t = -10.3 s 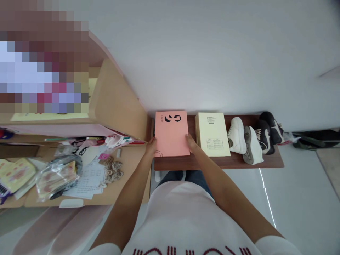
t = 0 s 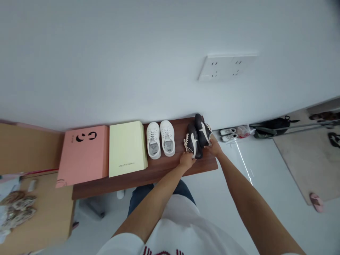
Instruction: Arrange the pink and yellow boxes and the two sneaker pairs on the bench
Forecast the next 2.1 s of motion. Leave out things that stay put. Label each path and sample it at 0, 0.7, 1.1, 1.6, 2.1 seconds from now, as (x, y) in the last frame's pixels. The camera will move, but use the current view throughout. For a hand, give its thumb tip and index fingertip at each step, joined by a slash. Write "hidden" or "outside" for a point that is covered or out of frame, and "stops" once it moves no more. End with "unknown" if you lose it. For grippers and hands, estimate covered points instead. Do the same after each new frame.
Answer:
black sneaker with white stripe: (193, 142) (187, 136) (186, 133) (187, 134) (186, 137)
left hand: (195, 161)/(193, 159) (189, 152)/(191, 152) (190, 148)/(191, 147) (191, 147)/(191, 144) (157, 166)/(159, 161)
right hand: (206, 146)/(208, 141) (203, 149)/(202, 147) (202, 147)/(201, 144) (199, 143)/(200, 140) (179, 157)/(178, 154)

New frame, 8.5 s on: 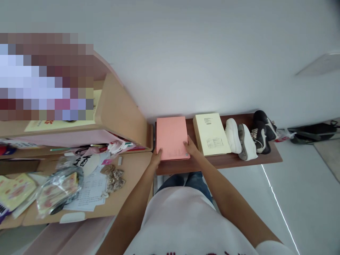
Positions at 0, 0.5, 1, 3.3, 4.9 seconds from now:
right hand: (183, 142)/(187, 135) (187, 143)/(190, 141) (191, 141)/(194, 139) (181, 142)/(184, 143) (184, 140)/(182, 136)

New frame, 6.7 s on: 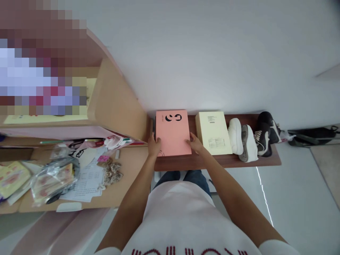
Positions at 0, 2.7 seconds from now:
left hand: (159, 138)/(155, 132) (209, 139)/(199, 131)

